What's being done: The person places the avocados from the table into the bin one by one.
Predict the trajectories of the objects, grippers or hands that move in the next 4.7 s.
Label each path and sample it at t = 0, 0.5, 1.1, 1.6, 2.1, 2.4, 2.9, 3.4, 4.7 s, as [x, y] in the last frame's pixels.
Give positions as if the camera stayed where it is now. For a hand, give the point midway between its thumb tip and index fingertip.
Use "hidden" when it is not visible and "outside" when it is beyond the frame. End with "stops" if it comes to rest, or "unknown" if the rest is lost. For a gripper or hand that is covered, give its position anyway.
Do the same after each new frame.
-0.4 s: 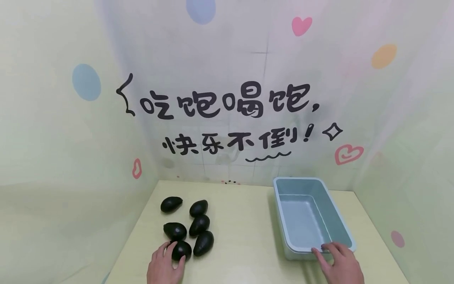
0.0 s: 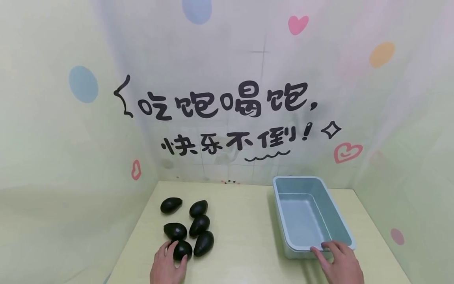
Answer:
dark green avocado: [181, 250] [181, 249] [180, 251] [182, 251] [181, 251] [180, 249] [179, 247] [185, 243] [197, 233]
left hand: [175, 248] [177, 247] [175, 248] [180, 247] [178, 246] [176, 244] [177, 241] [184, 238] [196, 229]

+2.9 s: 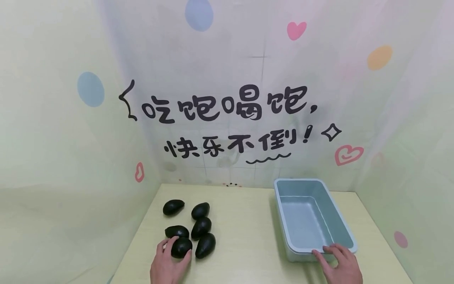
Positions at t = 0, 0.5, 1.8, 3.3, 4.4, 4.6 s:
dark green avocado: [181, 248] [187, 244] [199, 233] [220, 215] [243, 211] [247, 211]
left hand: [179, 243] [185, 240] [198, 230] [219, 213] [240, 210] [245, 209]

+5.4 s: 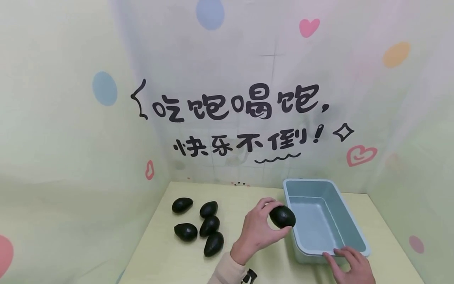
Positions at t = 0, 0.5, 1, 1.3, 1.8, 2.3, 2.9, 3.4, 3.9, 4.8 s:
dark green avocado: [282, 217] [292, 222] [303, 228] [307, 230] [310, 233] [314, 236] [316, 237] [316, 237] [314, 236] [297, 208]
left hand: [280, 216] [291, 221] [301, 228] [305, 230] [309, 232] [313, 236] [314, 236] [314, 236] [312, 236] [307, 232]

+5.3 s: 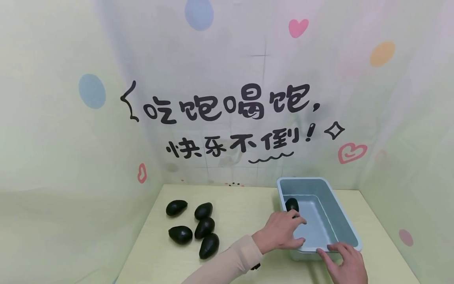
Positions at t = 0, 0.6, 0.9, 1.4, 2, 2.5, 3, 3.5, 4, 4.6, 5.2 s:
left hand: [299, 230] [296, 231] [292, 230] [286, 228] [278, 226] [271, 227] [262, 226] [250, 224] [240, 223] [229, 221] [220, 222]

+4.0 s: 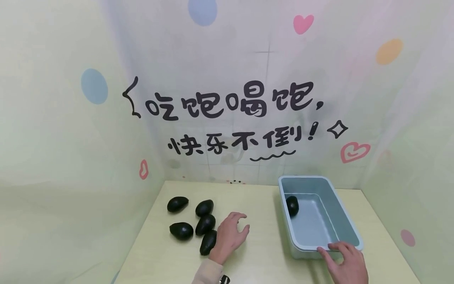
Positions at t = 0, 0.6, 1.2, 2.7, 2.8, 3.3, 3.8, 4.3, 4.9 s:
dark green avocado: [209, 243] [209, 243] hidden [210, 242] [211, 242] [211, 243] [210, 242] [214, 237] [217, 234]
left hand: [241, 221] [230, 219] [221, 220] [213, 233] [213, 235] [211, 238] [208, 238] [211, 233] [215, 230]

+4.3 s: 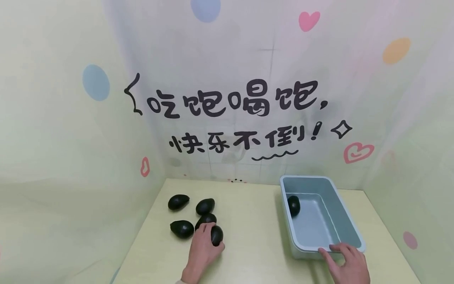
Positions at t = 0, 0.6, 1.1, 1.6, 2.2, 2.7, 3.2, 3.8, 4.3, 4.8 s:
dark green avocado: [215, 237] [218, 233] [220, 229] [223, 227] [227, 225] [234, 224] [240, 221] [250, 222] [259, 223] [265, 221]
left hand: [212, 232] [216, 230] [217, 225] [220, 224] [225, 222] [232, 221] [237, 219] [248, 219] [256, 220] [263, 218]

